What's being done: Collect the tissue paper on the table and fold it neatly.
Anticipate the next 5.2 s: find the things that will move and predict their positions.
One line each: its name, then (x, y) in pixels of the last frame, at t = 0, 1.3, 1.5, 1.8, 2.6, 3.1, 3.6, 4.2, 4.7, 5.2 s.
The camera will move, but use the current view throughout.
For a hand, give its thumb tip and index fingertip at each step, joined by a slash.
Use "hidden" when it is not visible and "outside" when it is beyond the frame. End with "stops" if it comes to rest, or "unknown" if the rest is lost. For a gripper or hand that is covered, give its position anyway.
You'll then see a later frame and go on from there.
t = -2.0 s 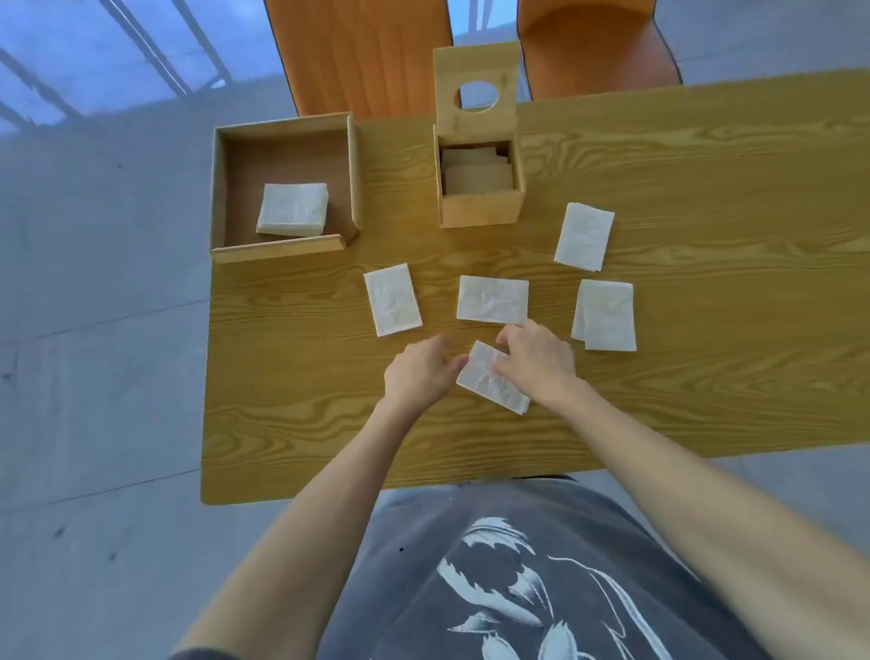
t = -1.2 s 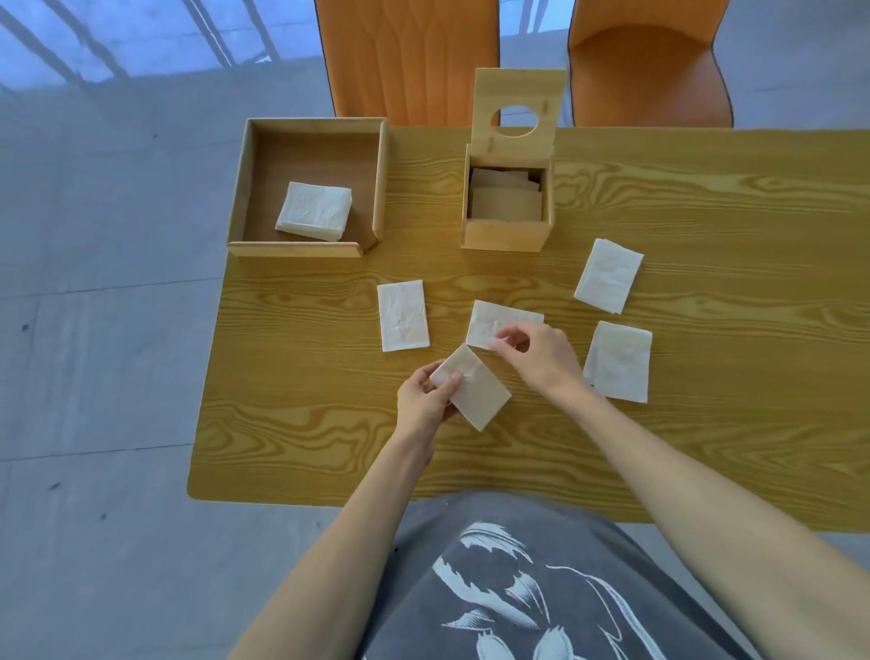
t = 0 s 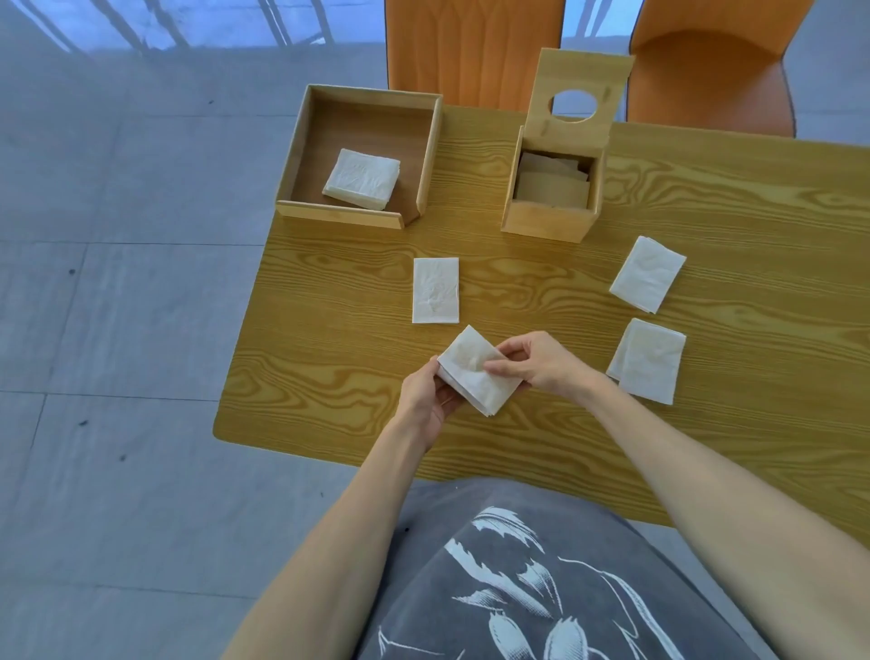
folded white tissue: (478, 369) (392, 350) (383, 345) (391, 350) hidden hidden hidden hidden hidden hidden
folded white tissue: (435, 290) (433, 289) (431, 290) (437, 292) (486, 347) (495, 343) (532, 341) (549, 345) (539, 344) (521, 336)
folded white tissue: (648, 361) (648, 361) (648, 361) (648, 361) (648, 361) (648, 361) (648, 361) (649, 362) (630, 327) (571, 359)
left hand: (438, 361)/(462, 363) (372, 351)/(368, 342) (366, 350)/(359, 341) (365, 350)/(370, 342) (451, 340)/(465, 339) (492, 343)/(487, 329) (520, 336)/(514, 321) (538, 336)/(534, 324) (521, 328)/(525, 323) (518, 324)/(528, 325)
right hand: (485, 368)/(484, 365) (433, 292)/(467, 280) (432, 291)/(461, 286) (446, 295)/(458, 293) (503, 350)/(507, 344) (508, 340)/(518, 340) (624, 321)/(624, 319) (651, 331)/(660, 325) (642, 301)/(639, 303) (561, 321)/(558, 326)

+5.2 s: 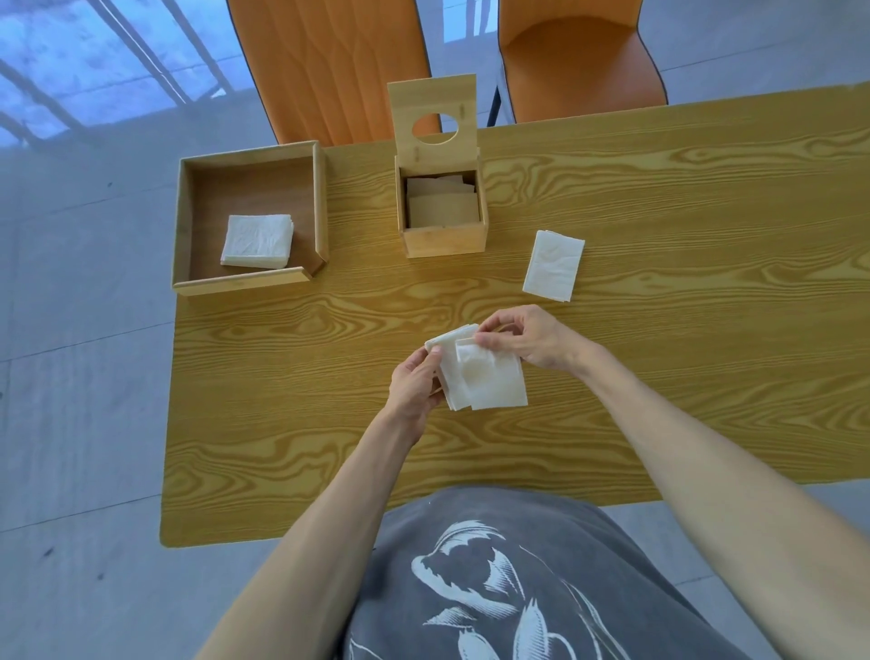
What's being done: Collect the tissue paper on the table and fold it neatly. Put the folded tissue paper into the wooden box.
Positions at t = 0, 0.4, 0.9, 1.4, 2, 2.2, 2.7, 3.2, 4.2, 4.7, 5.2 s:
folded white tissue: (492, 373) (471, 365) (467, 339) (466, 335) (463, 346) (456, 358) (444, 386) hidden hidden hidden hidden
folded white tissue: (553, 265) (553, 265) (553, 265) (552, 265) (536, 282) (523, 294) (484, 344) (441, 388) (448, 354) (448, 349) (446, 277)
left hand: (440, 348)/(452, 345) (449, 339)/(456, 341) (454, 335)/(448, 328) (447, 331)/(445, 327) (443, 341)/(442, 338) (435, 353)/(435, 348) (421, 375)/(426, 371) (404, 381)/(418, 381) (415, 376)/(417, 342) (420, 362)/(419, 340) (416, 280)/(412, 262)
right hand: (475, 338)/(477, 342) (455, 339)/(461, 334) (521, 271)/(526, 273) (558, 265)/(594, 264) (541, 285)/(556, 291) (537, 296)/(546, 295) (491, 354)/(501, 331) (448, 392)/(453, 372) (460, 367)/(459, 342) (461, 353)/(460, 337) (463, 279)/(463, 262)

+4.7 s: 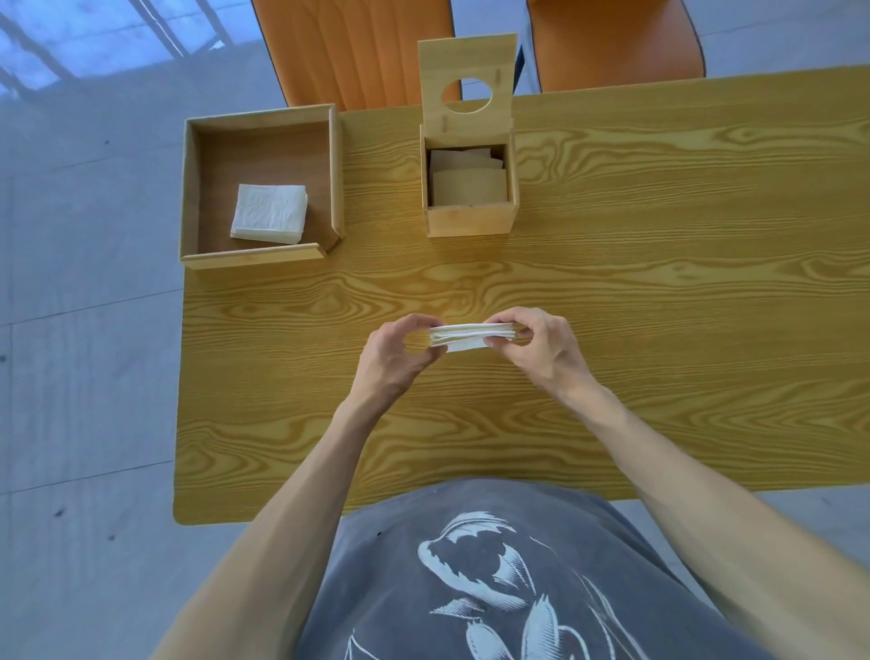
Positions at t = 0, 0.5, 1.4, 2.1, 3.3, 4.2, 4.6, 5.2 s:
folded white tissue: (472, 336) (475, 259) (472, 178) stops
stack of white tissues: (269, 214) (269, 214) (269, 214) (269, 214) (269, 214) (260, 216) (264, 224) (249, 206)
left hand: (444, 349)/(443, 326) (444, 264)/(440, 243) (437, 158)/(435, 168) (433, 162)/(425, 142) (222, 210)/(216, 211) (233, 197)/(220, 196) (245, 225)/(243, 217) (228, 218)/(227, 187)
right hand: (487, 341)/(486, 324) (494, 264)/(494, 245) (495, 152)/(497, 153) (506, 161)/(500, 147) (298, 197)/(316, 190) (291, 209)/(295, 215) (286, 229)/(299, 210) (266, 221)/(266, 196)

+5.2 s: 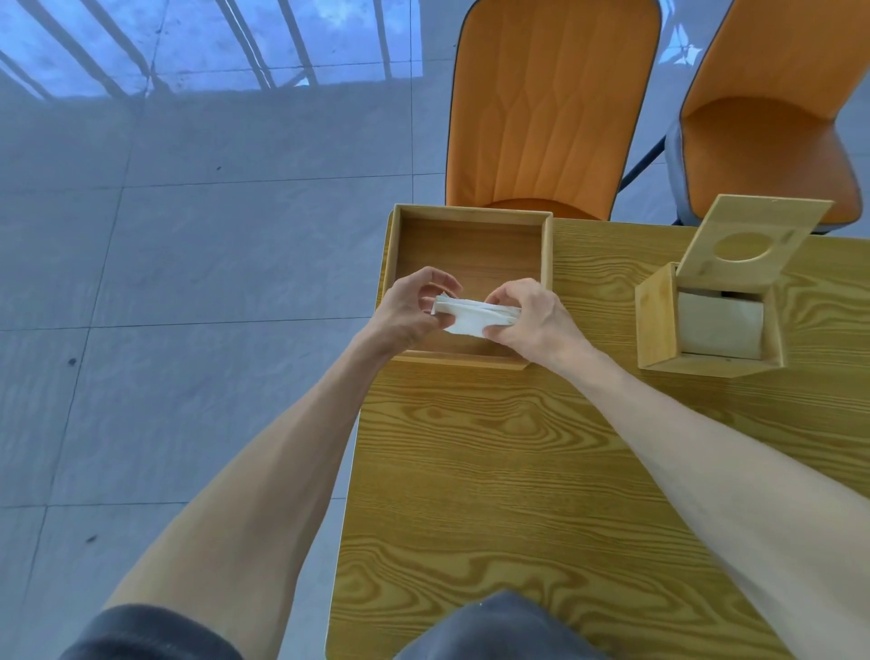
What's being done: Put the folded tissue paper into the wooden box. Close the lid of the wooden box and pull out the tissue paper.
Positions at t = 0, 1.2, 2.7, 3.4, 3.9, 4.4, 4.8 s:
stack of white tissues: (476, 316) (584, 317) (812, 326) (793, 323) stops
wooden box lid with oval hole: (745, 244) (745, 244) (745, 244) (745, 244) (744, 244) (755, 278) (762, 284)
left hand: (453, 325)/(457, 293) (544, 313)/(541, 298) (731, 287)/(705, 278) (706, 293)/(680, 260) (696, 296)/(690, 245) (690, 289)/(708, 280) (736, 270)/(689, 280)
right hand: (487, 332)/(489, 305) (598, 320)/(599, 295) (786, 297)/(772, 296) (757, 298)/(791, 272) (773, 299)/(792, 244) (820, 290)/(789, 283) (823, 276)/(796, 283)

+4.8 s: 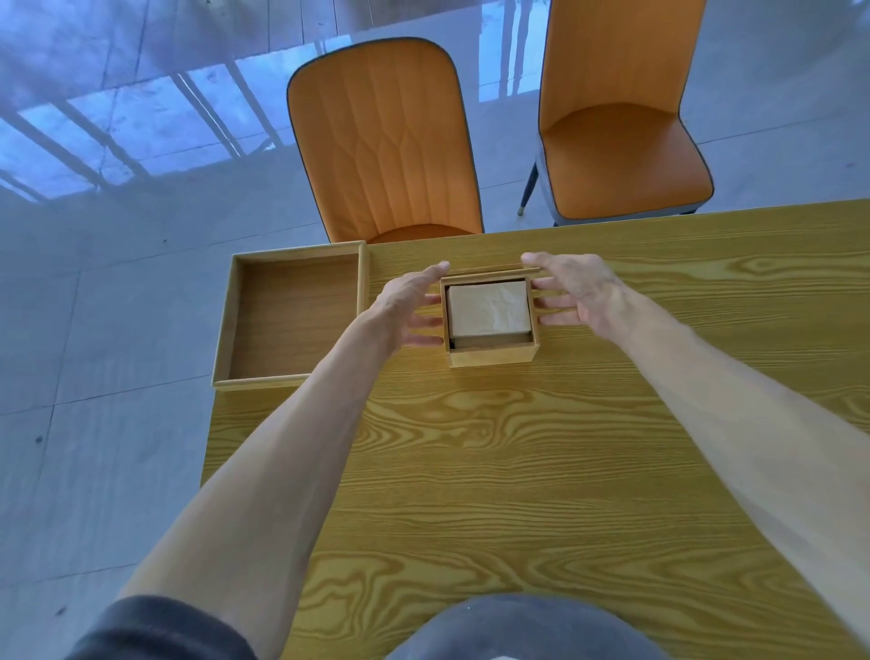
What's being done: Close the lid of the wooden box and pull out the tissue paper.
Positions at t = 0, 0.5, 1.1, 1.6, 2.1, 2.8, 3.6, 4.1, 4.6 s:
wooden box lid with oval hole: (488, 275) (487, 300) (486, 308) stops
left hand: (451, 267)/(443, 280) (454, 308)/(442, 300) (457, 325)/(441, 306) (470, 323)/(438, 298) (469, 324)/(440, 295) (469, 326)/(439, 300) (470, 327)/(438, 303) stops
right hand: (523, 261)/(533, 268) (522, 301)/(530, 293) (519, 313)/(537, 292) (491, 306)/(491, 292) (477, 306)/(478, 310) (484, 297)/(488, 293) (493, 298)/(496, 294) (502, 296)/(501, 290) (512, 291)/(508, 287)

